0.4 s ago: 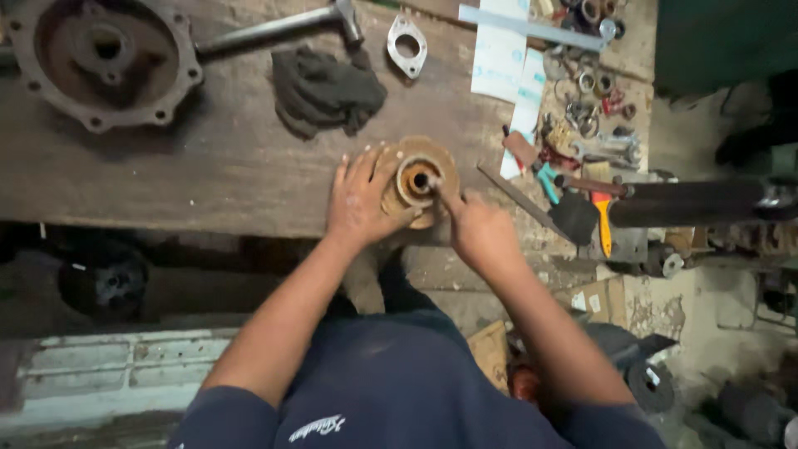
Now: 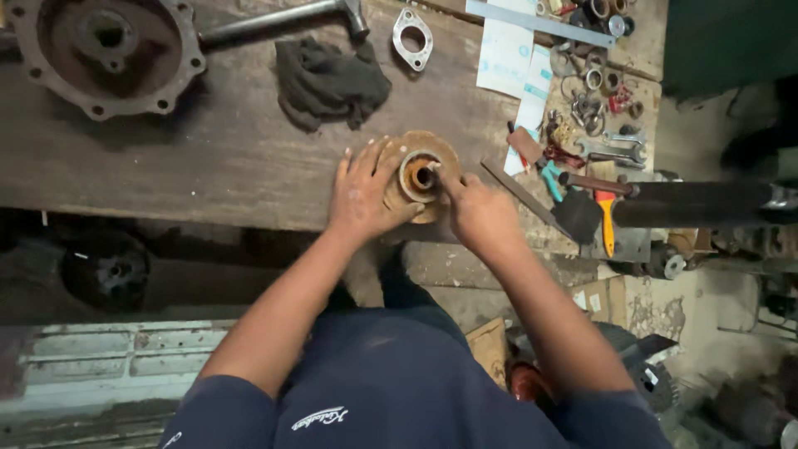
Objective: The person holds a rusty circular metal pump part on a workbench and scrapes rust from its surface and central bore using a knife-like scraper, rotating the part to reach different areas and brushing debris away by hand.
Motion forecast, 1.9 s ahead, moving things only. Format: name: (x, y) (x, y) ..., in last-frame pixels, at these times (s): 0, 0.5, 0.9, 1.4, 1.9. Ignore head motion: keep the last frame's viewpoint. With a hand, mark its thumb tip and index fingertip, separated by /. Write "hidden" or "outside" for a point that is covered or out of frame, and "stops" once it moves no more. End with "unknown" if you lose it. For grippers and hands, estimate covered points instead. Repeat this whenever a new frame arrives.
knife-like metal scraper: (446, 182) (448, 181) (447, 186) (454, 187) (463, 200)
left hand: (419, 207)/(404, 145) (424, 206)/(411, 137) (419, 211)/(422, 133) (435, 214)/(415, 137) (418, 214)/(431, 138)
right hand: (455, 202)/(444, 178) (458, 197)/(443, 172) (460, 201)/(443, 175) (465, 201)/(443, 172) (473, 219)/(457, 193)

